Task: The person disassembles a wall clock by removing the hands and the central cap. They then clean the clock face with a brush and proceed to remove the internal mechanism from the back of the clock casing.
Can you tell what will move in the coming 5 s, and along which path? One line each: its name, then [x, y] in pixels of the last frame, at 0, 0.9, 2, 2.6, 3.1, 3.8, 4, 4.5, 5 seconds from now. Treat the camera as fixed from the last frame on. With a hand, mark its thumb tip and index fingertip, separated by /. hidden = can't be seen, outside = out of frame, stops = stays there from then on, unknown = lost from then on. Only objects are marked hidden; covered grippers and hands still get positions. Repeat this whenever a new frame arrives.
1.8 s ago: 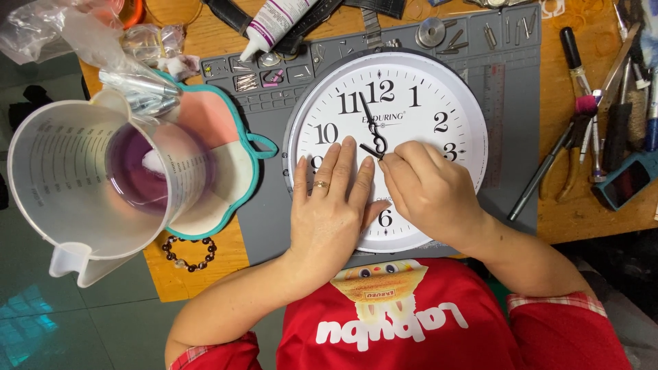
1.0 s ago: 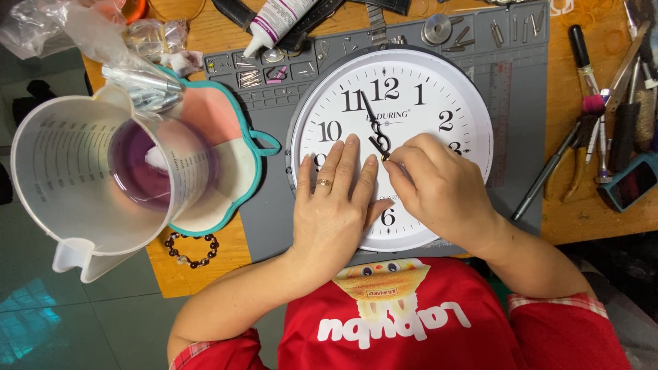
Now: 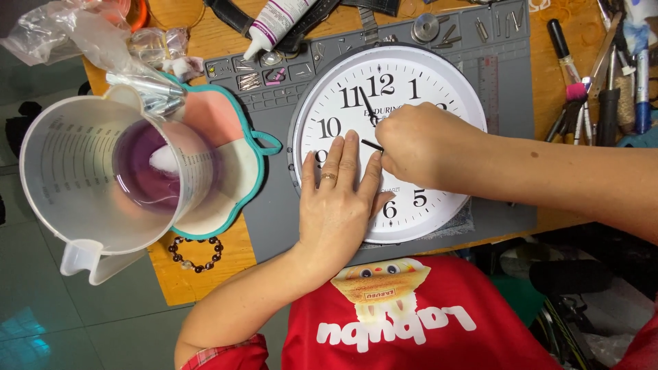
thin straight second hand: [377, 147] [504, 103] stops
long ornate black minute hand: [369, 111] [369, 111] [369, 119] [368, 120] [434, 108] [524, 92] [514, 96] stops
short ornate black hour hand: hidden [405, 150] [405, 150] [405, 150] [405, 150] [405, 150] [405, 150] [385, 152] hidden
right hand: [388, 146]/[405, 158] [510, 87]/[514, 92] [389, 152]/[402, 156] [391, 152]/[409, 157] [469, 103]/[469, 102] [522, 122]/[520, 123] [522, 121]/[526, 122] [397, 155]/[405, 153] [390, 145]/[400, 155]

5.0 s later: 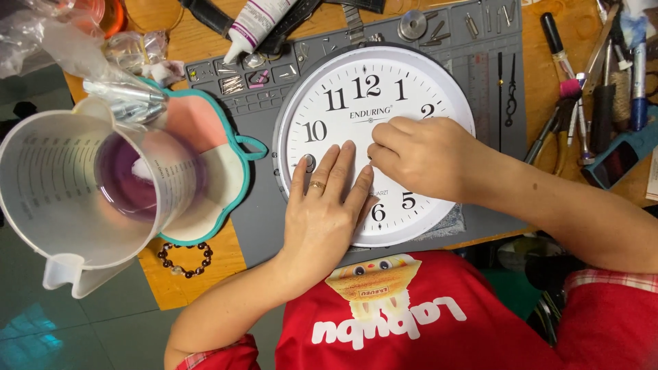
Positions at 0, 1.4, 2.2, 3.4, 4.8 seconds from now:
left hand: [375, 193]/[367, 169] [381, 195]/[375, 174] [376, 193]/[368, 173] [357, 186]/[366, 167] [367, 181]/[373, 153]
right hand: [383, 149]/[395, 159] [520, 61]/[527, 76] [464, 113]/[463, 107] [387, 146]/[383, 153] [386, 151]/[400, 143]

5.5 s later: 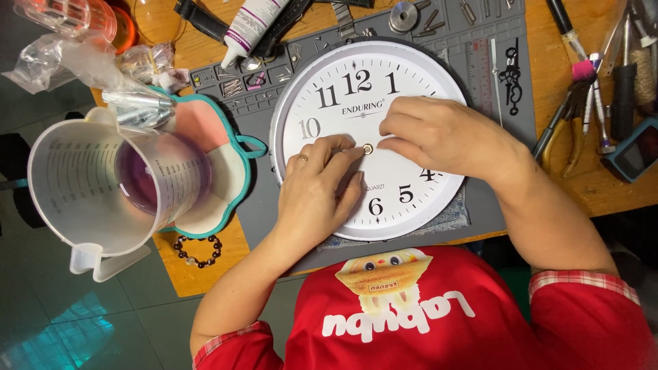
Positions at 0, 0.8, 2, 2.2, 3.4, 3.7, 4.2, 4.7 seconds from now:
right hand: [380, 143]/[386, 134] [383, 143]/[385, 135] [376, 144]/[383, 134] [377, 147]/[383, 136] [375, 147]/[390, 129] [372, 154]/[390, 132] [377, 148]/[396, 129] [379, 142]/[392, 124]

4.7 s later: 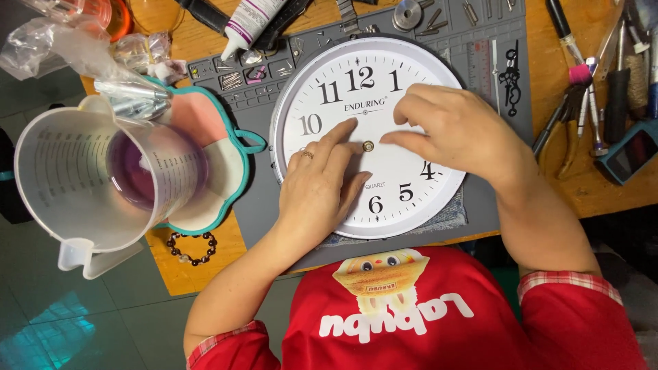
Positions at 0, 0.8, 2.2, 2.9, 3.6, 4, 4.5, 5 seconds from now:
small metal centre nut: [368, 146] [369, 146] [529, 45] [517, 36] [506, 29] stops
left hand: [365, 173]/[360, 145] [365, 176]/[352, 162] [372, 185]/[353, 165] [374, 183]/[358, 156] [366, 181]/[353, 152] [369, 179]/[347, 144] stops
right hand: [384, 140]/[398, 121] [393, 139]/[397, 125] [527, 47]/[535, 40] [557, 18]/[554, 17] [382, 144]/[396, 131] [375, 152]/[372, 143] [382, 145]/[379, 146] [376, 138]/[379, 146]

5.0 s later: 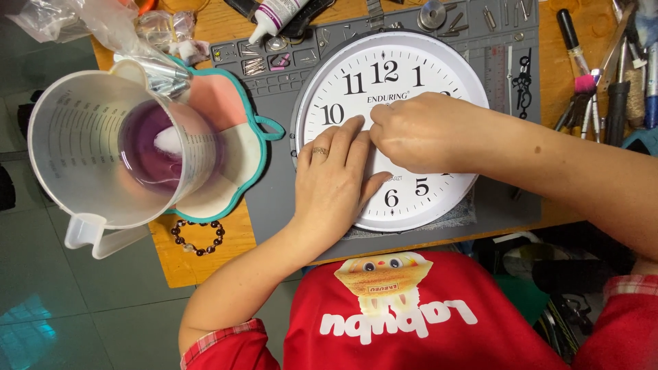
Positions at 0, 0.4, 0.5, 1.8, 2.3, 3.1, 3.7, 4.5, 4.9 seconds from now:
round white wall clock: [391, 133] [389, 132] [389, 132] [394, 137] [395, 134] [398, 135] [401, 127] [451, 31] [446, 32]
small brass washer: [389, 140] [388, 140] [387, 141] hidden [530, 35] hidden hidden hidden hidden
pink-bristled brush with black handle: [575, 51] [575, 51] [575, 51] [575, 51] [575, 51] [575, 51] [575, 51] [581, 14] outside
left hand: [387, 173]/[366, 136] [386, 174]/[368, 135] [386, 174]/[368, 135] [391, 173]/[371, 135] [390, 174]/[370, 135] [376, 156]/[363, 125] [300, 121]/[284, 105] [291, 102]/[356, 33] [290, 100]/[351, 42]
right hand: [395, 131]/[396, 140] [391, 141]/[396, 136] [391, 142]/[393, 135] [393, 135]/[391, 137] [532, 33]/[528, 32] [538, 50]/[532, 55] [502, 123]/[504, 117] [581, 45]/[585, 37] outside

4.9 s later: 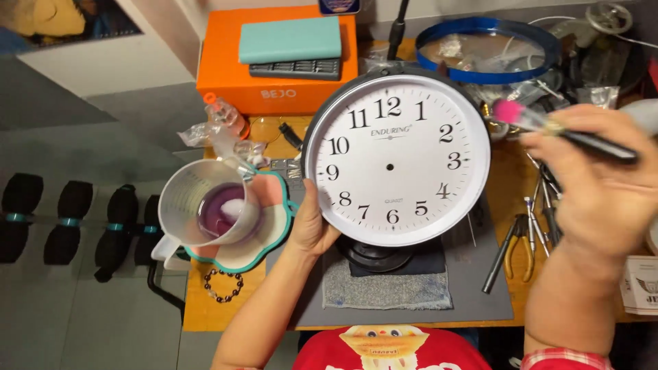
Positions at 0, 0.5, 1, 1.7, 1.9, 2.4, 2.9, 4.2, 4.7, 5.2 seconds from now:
round white wall clock: [395, 157] [382, 155] [377, 149] [396, 168] [399, 167] [379, 152] [383, 153] [390, 160] [407, 178] [397, 171]
pink-bristled brush with black handle: [560, 129] [386, 226] [427, 183] [369, 193] [335, 219] [408, 225] [424, 172] [390, 180] [416, 136] [388, 124]
left hand: [310, 180]/[349, 159] [301, 176]/[327, 165] [294, 174]/[324, 161] [315, 178]/[344, 181] [321, 181]/[344, 187] [300, 180]/[331, 161] [299, 179]/[332, 167] [310, 185]/[339, 166] [324, 189]/[352, 183] [310, 180]/[343, 168]
right hand: [543, 128]/[566, 117] [376, 231]/[368, 234] [418, 194]/[412, 175] [361, 202]/[352, 194] [354, 231]/[344, 230] [411, 224]/[397, 212] [412, 201]/[401, 186] [405, 187]/[397, 178] [403, 152]/[402, 141] [402, 164]/[388, 152]

